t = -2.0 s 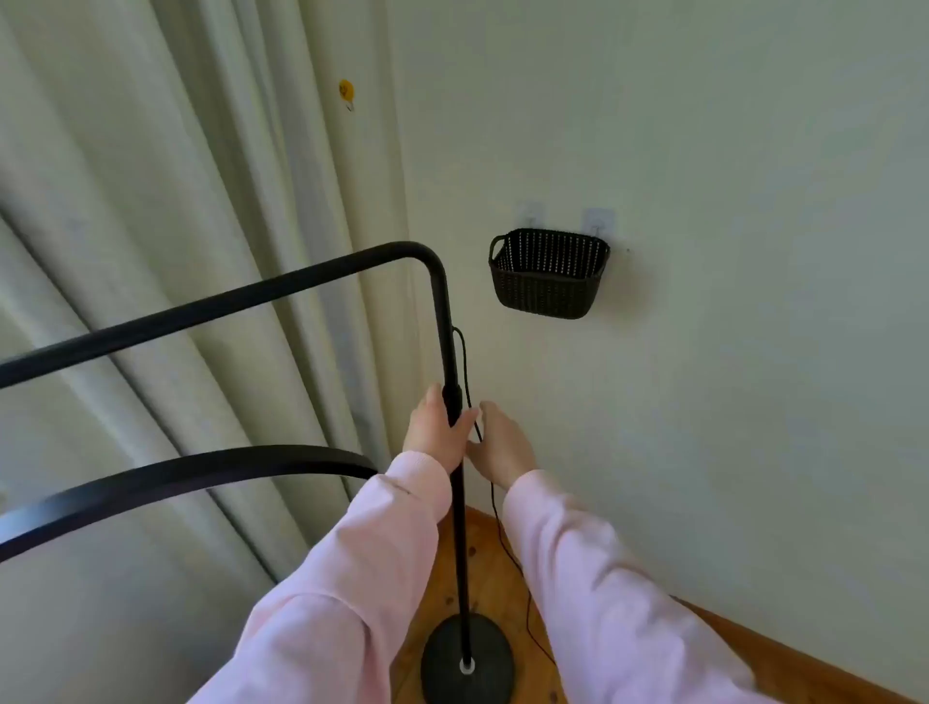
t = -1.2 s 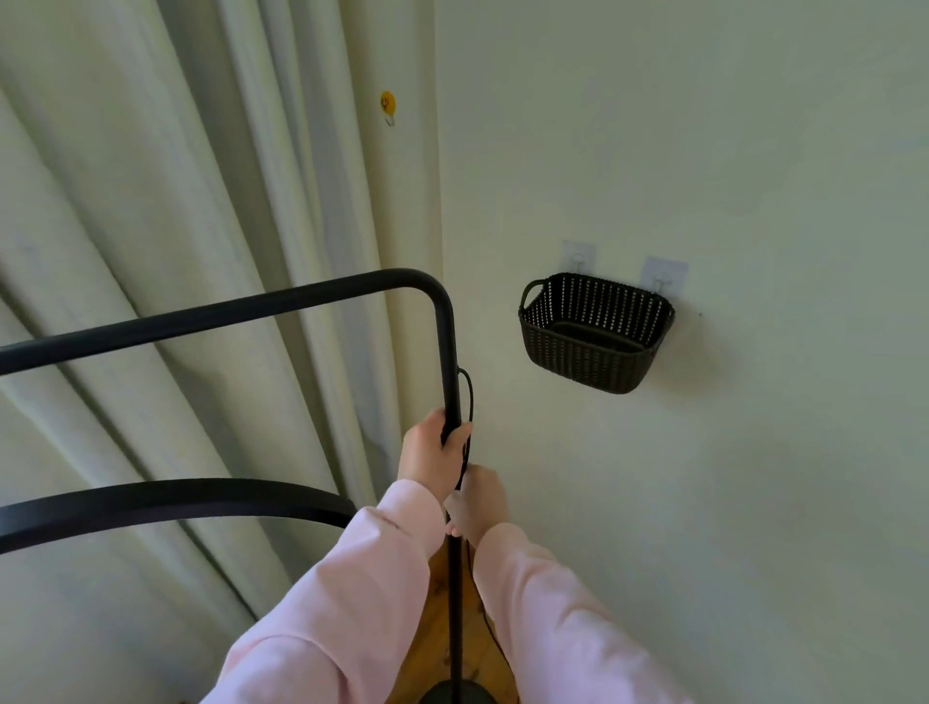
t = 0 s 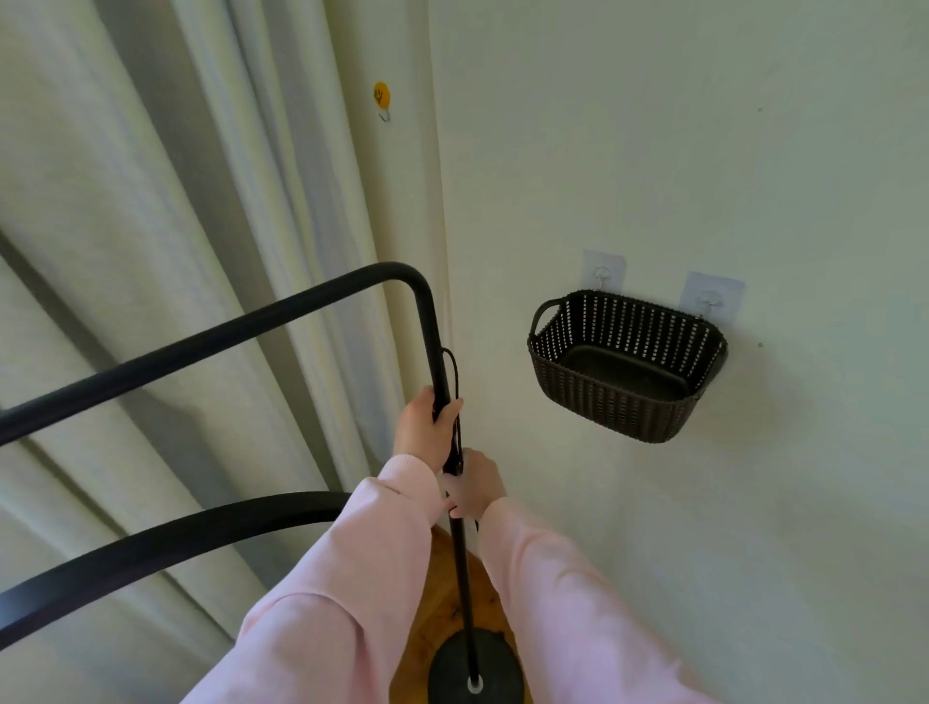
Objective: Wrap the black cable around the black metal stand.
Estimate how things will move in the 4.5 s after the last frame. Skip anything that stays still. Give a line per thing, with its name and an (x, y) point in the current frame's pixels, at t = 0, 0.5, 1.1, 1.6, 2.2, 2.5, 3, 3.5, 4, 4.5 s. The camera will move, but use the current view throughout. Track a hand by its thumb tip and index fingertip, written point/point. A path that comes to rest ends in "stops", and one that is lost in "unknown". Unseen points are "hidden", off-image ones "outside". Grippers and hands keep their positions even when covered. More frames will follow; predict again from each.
black power cable with adapter: (459, 443) (520, 467) (534, 508) (570, 449) (548, 414) (537, 399) (511, 392) (489, 392) (507, 398) (525, 410)
left hand: (457, 395)/(451, 400) (473, 441)/(444, 448) (503, 461)/(517, 469) (527, 439)/(533, 402) (534, 412)/(549, 440) (532, 414)/(552, 431) (509, 379)/(521, 403) (478, 366)/(493, 375) (506, 379)/(522, 401) (513, 396)/(528, 424)
right hand: (441, 480)/(443, 477) (517, 478)/(507, 494) (543, 538)/(542, 552) (580, 466)/(561, 486) (551, 383)/(549, 367) (544, 358)/(539, 350) (546, 437)/(522, 424) (546, 537)/(544, 538) (556, 478)/(545, 487) (536, 420)/(525, 429)

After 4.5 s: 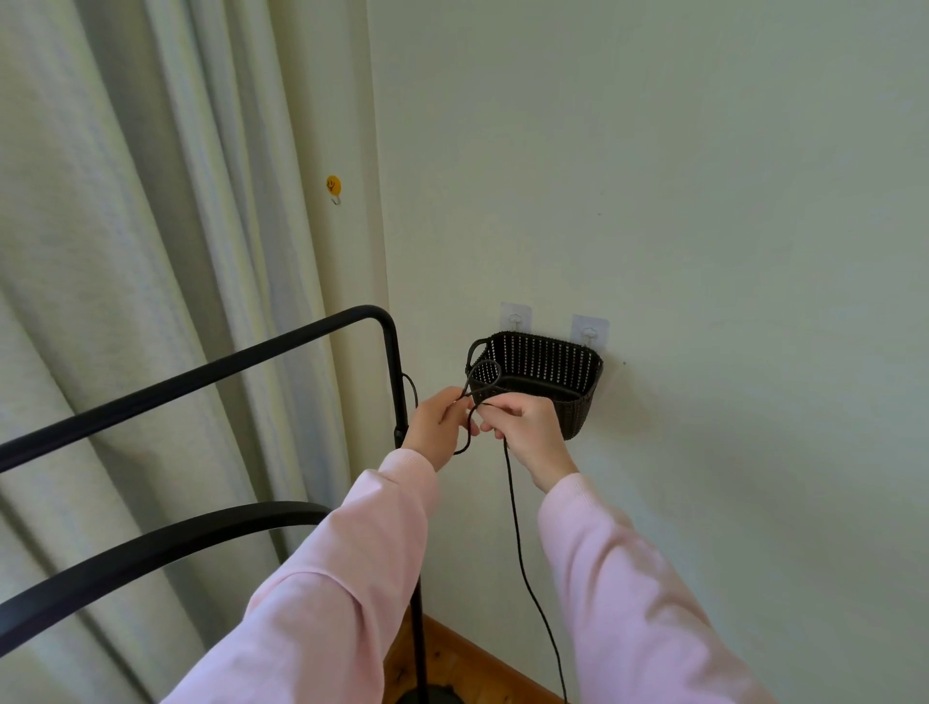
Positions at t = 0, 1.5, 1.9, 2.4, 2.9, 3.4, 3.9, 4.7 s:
black power cable with adapter: (475, 405) (483, 398) (475, 393) (469, 393) (454, 383) (456, 380) (477, 387) (457, 373)
left hand: (464, 398)/(478, 414) (470, 393)/(478, 418) (469, 387)/(482, 404) (469, 399)/(475, 416) (451, 382)/(466, 386) (448, 385)/(460, 394) (472, 385)/(478, 405) (455, 380)/(461, 400)
right hand: (483, 412)/(475, 420) (498, 369)/(493, 360) (489, 361)/(484, 348) (477, 362)/(477, 350) (470, 497)/(459, 490) (482, 458)/(490, 466) (491, 389)/(489, 384) (501, 406)/(502, 424)

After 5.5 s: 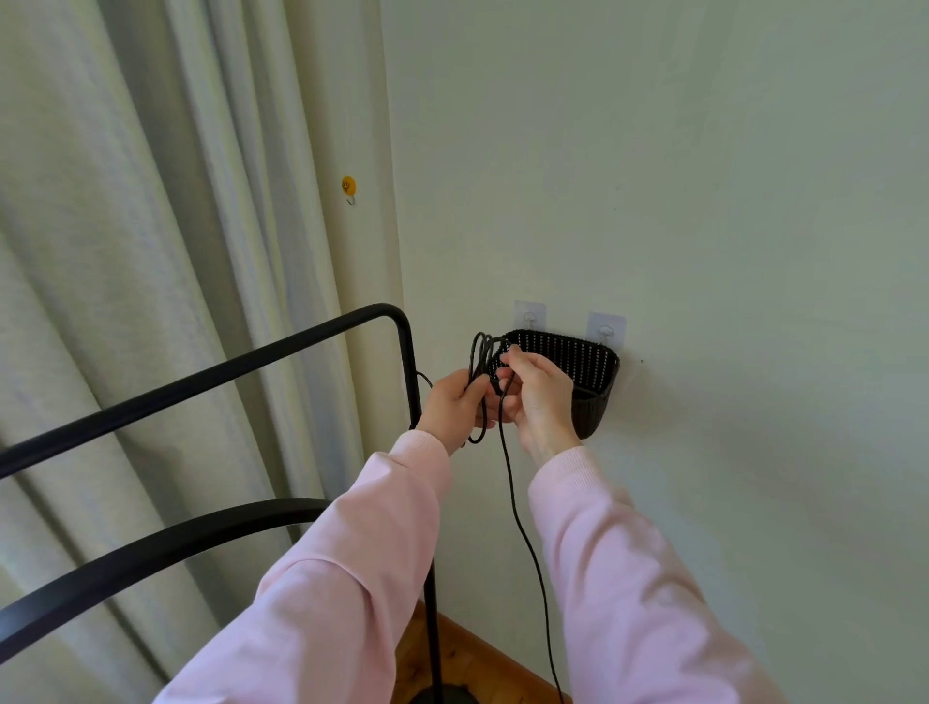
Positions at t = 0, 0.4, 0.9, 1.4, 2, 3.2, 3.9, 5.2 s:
black power cable with adapter: (486, 380) (478, 383) (465, 375) (467, 371) (489, 384) (481, 383) (482, 391) (454, 367)
left hand: (483, 376)/(492, 397) (482, 377)/(493, 394) (470, 373)/(478, 389) (465, 374)/(474, 391) (486, 389)/(493, 412) (491, 392)/(490, 403) (489, 392)/(497, 409) (458, 368)/(462, 377)
right hand: (507, 348)/(503, 360) (492, 348)/(489, 363) (475, 422)/(464, 427) (503, 497)/(513, 500) (501, 392)/(510, 407) (501, 364)/(496, 370) (496, 355)/(488, 363) (492, 461)/(492, 473)

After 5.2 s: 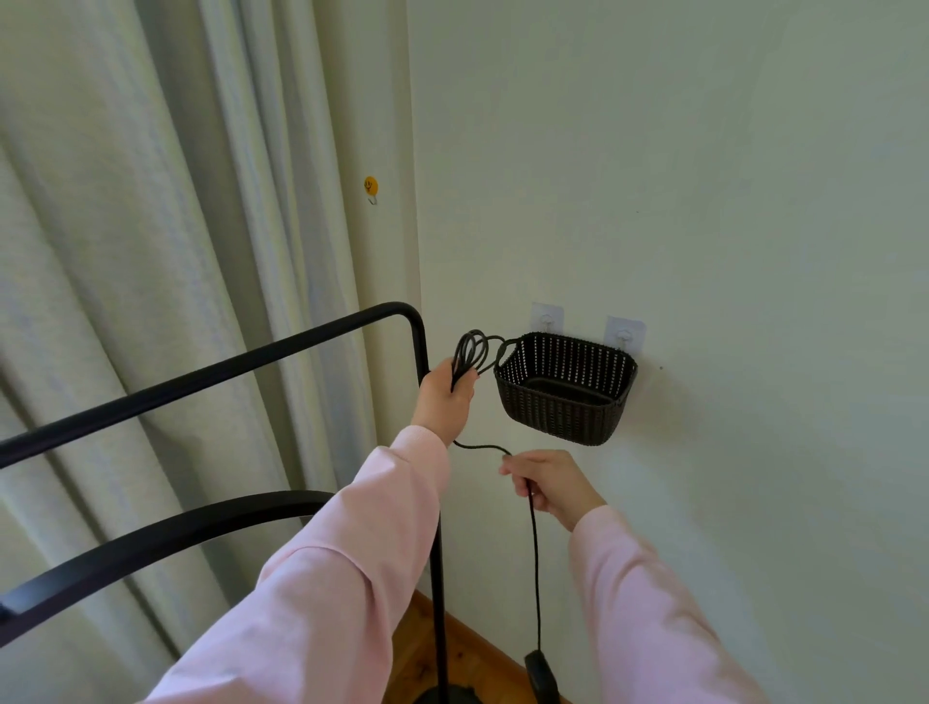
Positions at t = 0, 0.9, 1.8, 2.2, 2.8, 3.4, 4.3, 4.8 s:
black power cable with adapter: (466, 367) (487, 377) (492, 371) (489, 377) (479, 368) (473, 366) (479, 366) (490, 377)
left hand: (469, 369)/(473, 378) (486, 392)/(491, 401) (501, 380)/(501, 400) (502, 378)/(509, 384) (493, 371)/(488, 386) (481, 371)/(481, 383) (485, 376)/(488, 387) (497, 385)/(494, 400)
right hand: (501, 464)/(500, 476) (509, 370)/(511, 379) (523, 356)/(520, 365) (508, 343)/(513, 364) (502, 392)/(475, 424) (498, 457)/(508, 472) (510, 407)/(505, 412) (523, 369)/(520, 385)

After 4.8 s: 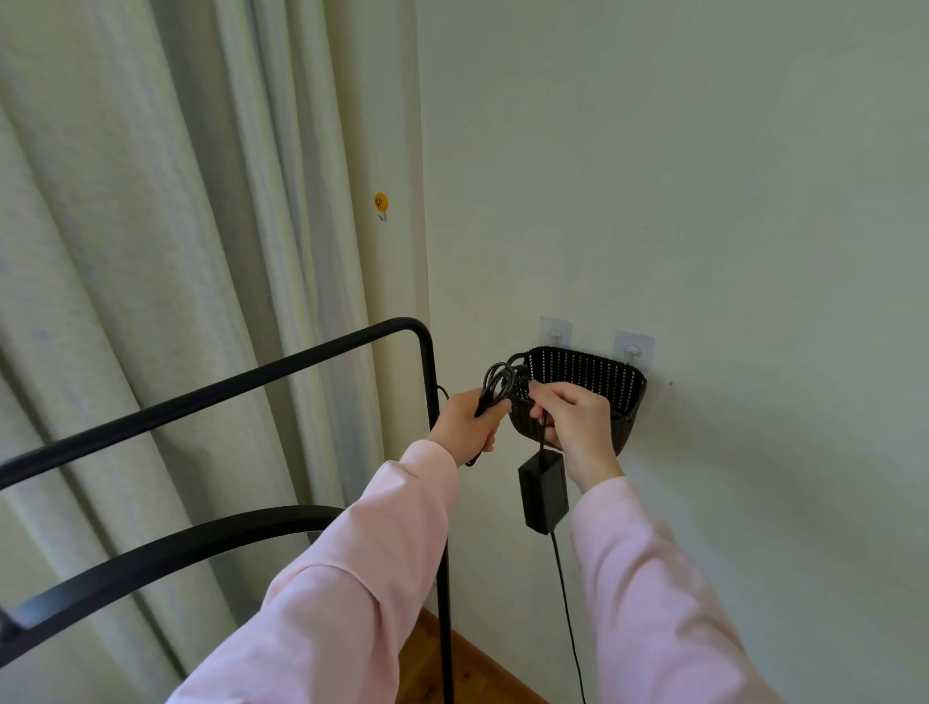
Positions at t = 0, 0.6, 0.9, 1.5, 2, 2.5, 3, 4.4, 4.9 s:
black power cable with adapter: (498, 392) (501, 400) (496, 394) (484, 384) (466, 381) (481, 383) (496, 395) stops
left hand: (505, 400)/(502, 415) (521, 392)/(516, 406) (509, 387)/(509, 404) (495, 383)/(498, 401) (475, 378)/(477, 396) (488, 388)/(488, 405) (499, 404)/(498, 416) (519, 409)/(505, 424) (509, 413)/(495, 423)
right hand: (531, 384)/(528, 401) (514, 363)/(512, 377) (510, 380)/(503, 369) (530, 463)/(521, 459) (532, 538)/(520, 531) (537, 501)/(530, 509) (496, 446)/(500, 456) (506, 412)/(520, 410) (521, 392)/(526, 409)

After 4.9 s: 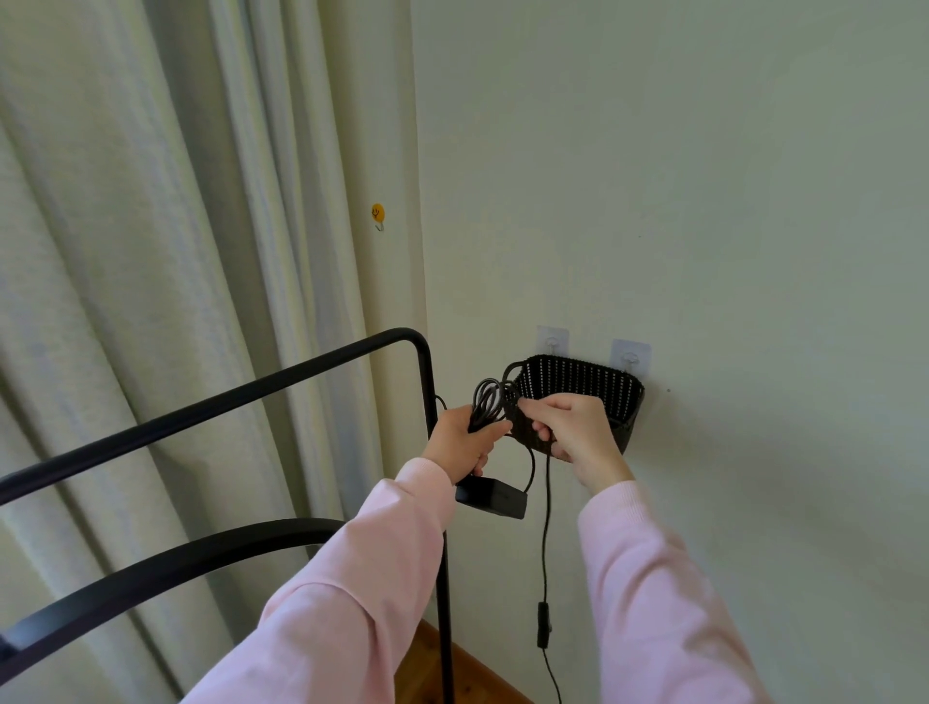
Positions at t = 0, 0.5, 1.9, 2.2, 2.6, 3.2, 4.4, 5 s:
black power cable with adapter: (492, 411) (495, 411) (451, 384) (456, 384) (460, 388) (497, 409) (496, 412) (487, 410)
left hand: (508, 423)/(494, 433) (522, 412)/(500, 435) (463, 390)/(466, 398) (468, 389)/(473, 390) (465, 396)/(469, 398) (505, 418)/(511, 426) (511, 408)/(513, 419) (510, 412)/(506, 416)
right hand: (519, 401)/(524, 418) (512, 384)/(519, 391) (484, 537)/(478, 538) (499, 527)/(499, 532) (537, 481)/(530, 481) (517, 428)/(514, 437) (511, 385)/(512, 386) (513, 386)/(507, 383)

